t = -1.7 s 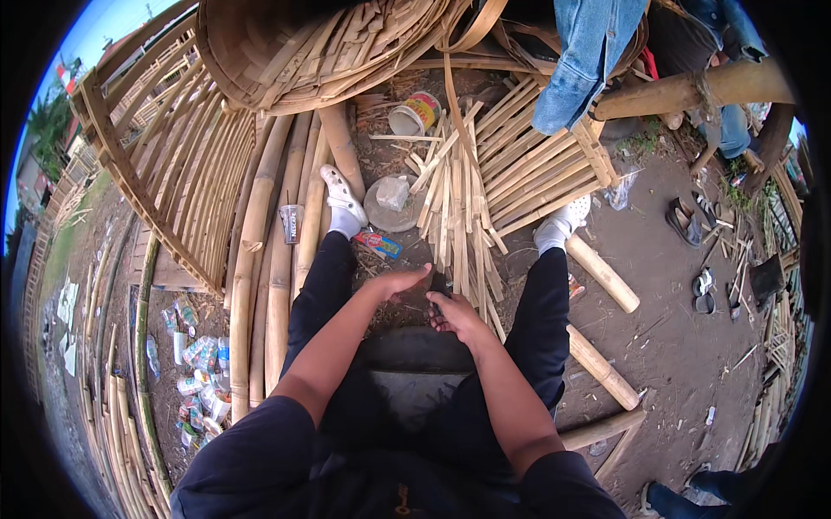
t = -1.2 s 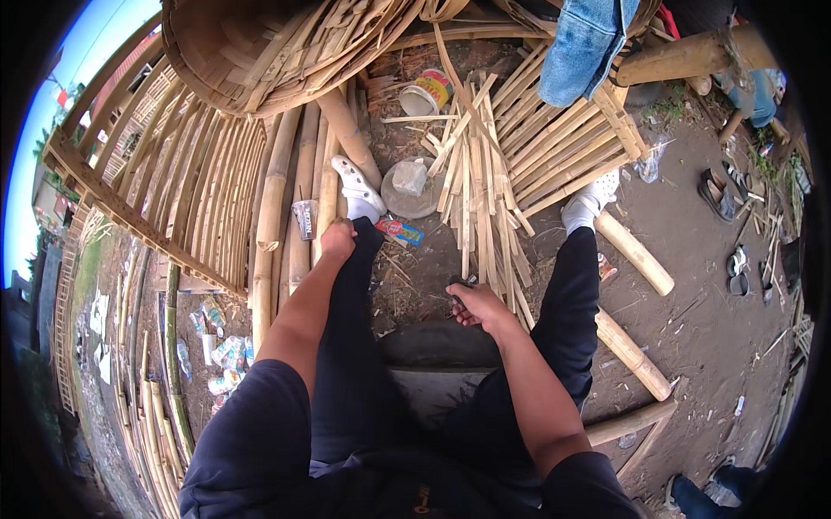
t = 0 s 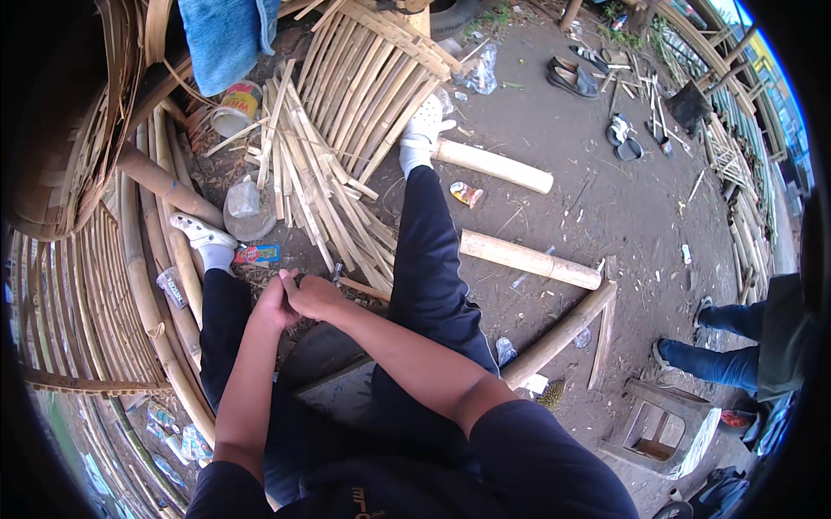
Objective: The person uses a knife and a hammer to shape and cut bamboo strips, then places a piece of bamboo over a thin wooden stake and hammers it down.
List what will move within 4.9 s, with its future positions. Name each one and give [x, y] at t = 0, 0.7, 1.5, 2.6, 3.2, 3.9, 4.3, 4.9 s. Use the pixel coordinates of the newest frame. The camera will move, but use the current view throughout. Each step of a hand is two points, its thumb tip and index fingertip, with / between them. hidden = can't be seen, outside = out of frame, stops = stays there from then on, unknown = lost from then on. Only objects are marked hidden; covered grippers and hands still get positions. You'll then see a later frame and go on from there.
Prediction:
long knife with dark handle: [297, 278] [278, 287] [269, 303] [313, 312] [273, 313] [231, 300] [167, 256] [200, 247]
short hollow bamboo tube: [530, 259] [529, 262] [529, 263] [534, 170] [231, 297] [231, 266] [220, 255] [232, 242]
left hand: [293, 268]/[311, 278] [275, 272]/[284, 280] [264, 287]/[286, 299] [314, 297]/[315, 302] [267, 294]/[270, 300] [227, 294]/[232, 295] [205, 317]/[186, 283] [229, 323]/[211, 284]
right hand: [283, 273]/[308, 298] [461, 256]/[479, 232] [457, 247]/[474, 227] [515, 176]/[557, 140] [269, 301]/[244, 253] [243, 270]/[246, 226] [226, 261]/[225, 219] [233, 253]/[230, 211]

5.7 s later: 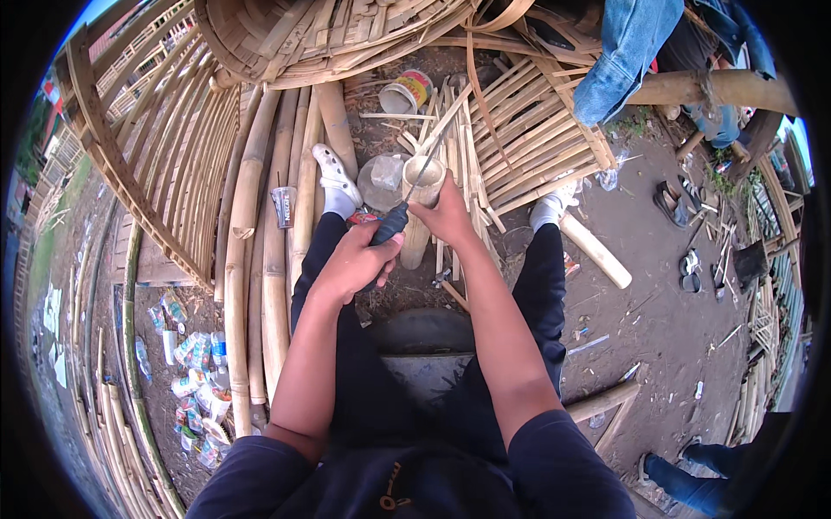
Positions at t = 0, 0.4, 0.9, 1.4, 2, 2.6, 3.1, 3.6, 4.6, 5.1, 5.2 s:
hammer with wooden handle: [453, 293] [453, 293] [453, 293] [450, 297] [453, 300] [454, 289] [459, 285] [474, 195] stops
left hand: [404, 239]/[403, 244] [403, 254]/[392, 255] [403, 256]/[398, 247] [397, 243]/[393, 240] [394, 239]/[386, 254] [399, 250]/[401, 248] [387, 242]/[381, 245] [394, 261]/[392, 249] [392, 269]/[388, 257] [399, 264]/[392, 258] [397, 263]/[390, 259]
right hand: [407, 205]/[433, 174] [416, 217]/[437, 185] [460, 291]/[465, 285] [460, 318]/[464, 311] [466, 312]/[469, 311] [458, 302]/[462, 299] [452, 287]/[456, 293] [443, 208]/[447, 209] [441, 187]/[441, 195] stops

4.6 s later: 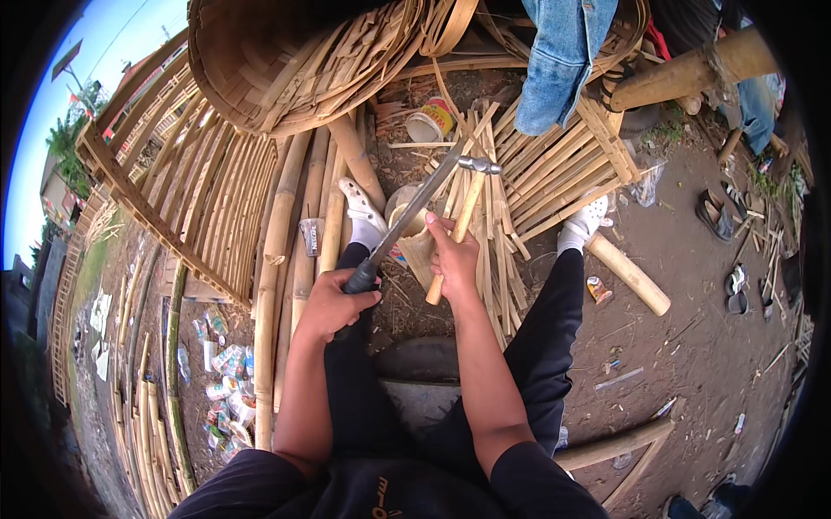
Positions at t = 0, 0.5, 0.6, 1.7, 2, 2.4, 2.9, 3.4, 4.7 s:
long knife with dark handle: [408, 218] [409, 218] [407, 219] [411, 222] [416, 217] [403, 208] [405, 215] [396, 198] [410, 215]
hammer with wooden handle: [462, 221] [462, 221] [462, 221] [464, 226] [483, 221] [495, 201] [469, 181] [491, 268] [581, 40]
left hand: [378, 298]/[377, 287] [383, 294]/[380, 288] [382, 293]/[378, 289] [386, 286]/[365, 295] [373, 275]/[358, 283] [368, 266]/[356, 278] [368, 268]/[358, 285] [356, 260]/[354, 277] [358, 271]/[352, 270]
right hand: [431, 217]/[437, 225] [431, 218]/[437, 228] [430, 218]/[436, 228] [432, 223]/[441, 235] [458, 222]/[463, 240] [495, 228]/[503, 236] [481, 206]/[499, 215] [503, 280]/[519, 286] [542, 131]/[543, 142]

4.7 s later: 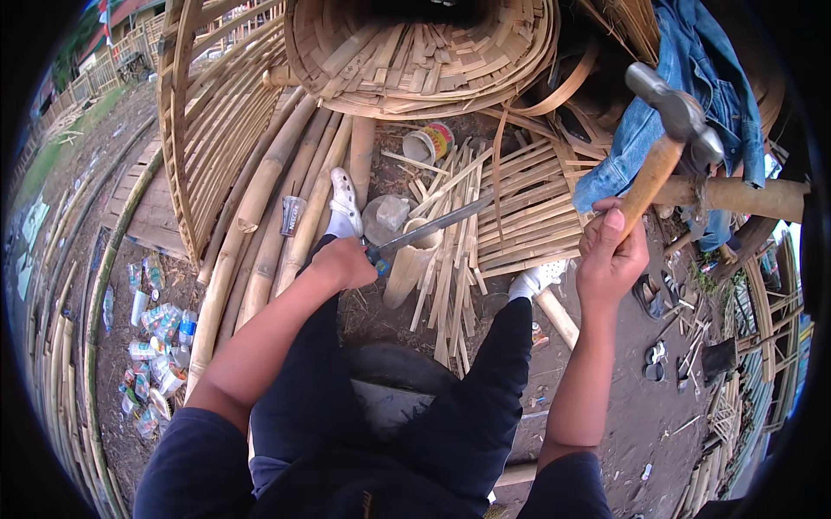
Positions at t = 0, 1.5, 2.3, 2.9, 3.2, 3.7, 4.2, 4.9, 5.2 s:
long knife with dark handle: [426, 230] [422, 220] [435, 238] [444, 250] [452, 256] [439, 252] [402, 220] [412, 227] [416, 237]
short hollow bamboo tube: [410, 262] [410, 262] [420, 263] [431, 267] [443, 270] [429, 268] [402, 248] [412, 248] [416, 250]
hammer with wooden handle: [649, 178] [513, 224] [607, 162] [537, 215] [611, 273] [672, 230] [539, 239] [474, 306] [483, 291]
left hand: [363, 266]/[351, 263] [364, 269]/[352, 262] [377, 276]/[365, 270] [386, 285]/[375, 275] [389, 291]/[379, 282] [380, 288]/[371, 280] [356, 277]/[345, 267] [375, 279]/[363, 270] [382, 283]/[370, 274]
right hand: [603, 218]/[590, 220] [524, 267]/[533, 265] [597, 218]/[596, 232] [538, 254]/[545, 267] [554, 279]/[551, 288] [628, 271]/[604, 279] [534, 273]/[530, 296] [476, 321]/[483, 339] [476, 311]/[468, 331]

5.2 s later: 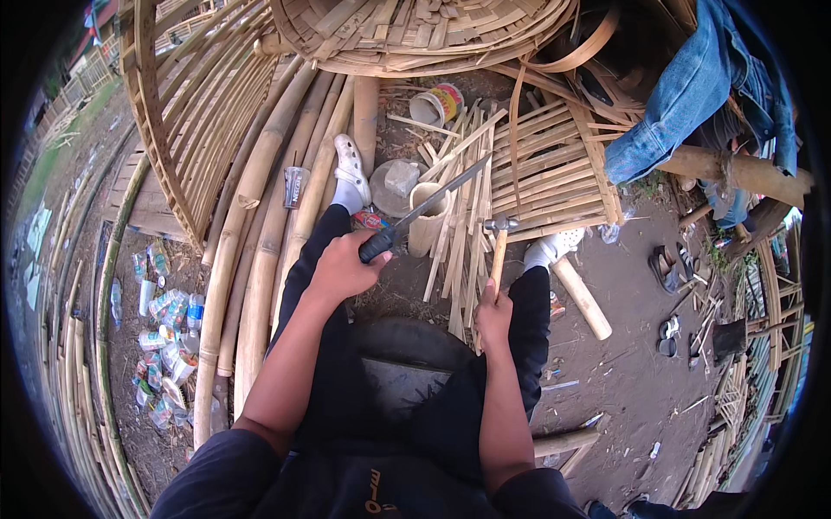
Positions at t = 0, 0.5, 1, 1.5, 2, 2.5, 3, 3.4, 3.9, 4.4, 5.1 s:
long knife with dark handle: [425, 205] [444, 192] [450, 194] [448, 197] [441, 202] [443, 208] [446, 212] [440, 223] [435, 213] [442, 236] [449, 234]
short hollow bamboo tube: [425, 218] [443, 210] [438, 208] [435, 211] [433, 212] [439, 213] [439, 214] [437, 219] [432, 214] [442, 224] [449, 224]
hammer with wooden handle: [497, 261] [486, 274] [542, 193] [522, 240] [676, 191] [588, 222] [519, 240] [650, 186] [524, 262] [480, 272] [492, 277]
left hand: [389, 257]/[376, 247] [396, 235]/[392, 227] [388, 240]/[389, 229] [391, 240]/[392, 230] [387, 246]/[386, 236] [389, 250]/[388, 242] [388, 251]/[390, 242] [386, 253]/[385, 249] [382, 253]/[382, 233] [405, 260]/[397, 241] [384, 213]/[380, 224]
right hand: [491, 282]/[481, 304] [481, 293]/[474, 316] [544, 238]/[535, 261] [519, 259]/[519, 282] [603, 176]/[608, 218] [550, 235]/[552, 249] [521, 253]/[521, 265] [606, 197]/[604, 233] [503, 279]/[511, 290] [466, 293]/[476, 317] [486, 294]/[485, 316]

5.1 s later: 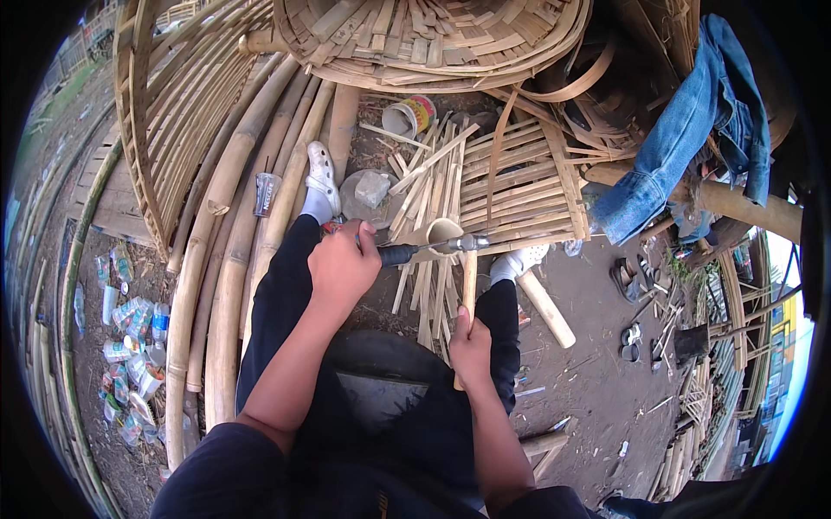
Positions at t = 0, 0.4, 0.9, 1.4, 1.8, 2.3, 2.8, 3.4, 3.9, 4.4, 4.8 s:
hammer with wooden handle: [467, 292] [615, 301] [497, 287] [636, 264] [457, 307] [508, 284] [677, 310] [666, 316] [467, 289] [461, 288] [455, 284]
left hand: [365, 228]/[359, 238] [381, 241]/[380, 237] [408, 263]/[387, 247] [420, 266]/[392, 247] [380, 240]/[371, 237] [396, 246]/[382, 241] [381, 238]/[374, 241] [373, 243]/[369, 243] [366, 239]/[362, 243] [402, 274]/[386, 257] [413, 268]/[392, 250]
right hand: [463, 308]/[460, 330] [577, 315]/[543, 327] [481, 312]/[470, 339] [608, 288]/[572, 304] [455, 323]/[445, 346] [511, 311]/[490, 328] [654, 317]/[610, 311] [641, 317]/[601, 320] [474, 304]/[462, 327] [461, 309]/[455, 332] [455, 289]/[439, 315]

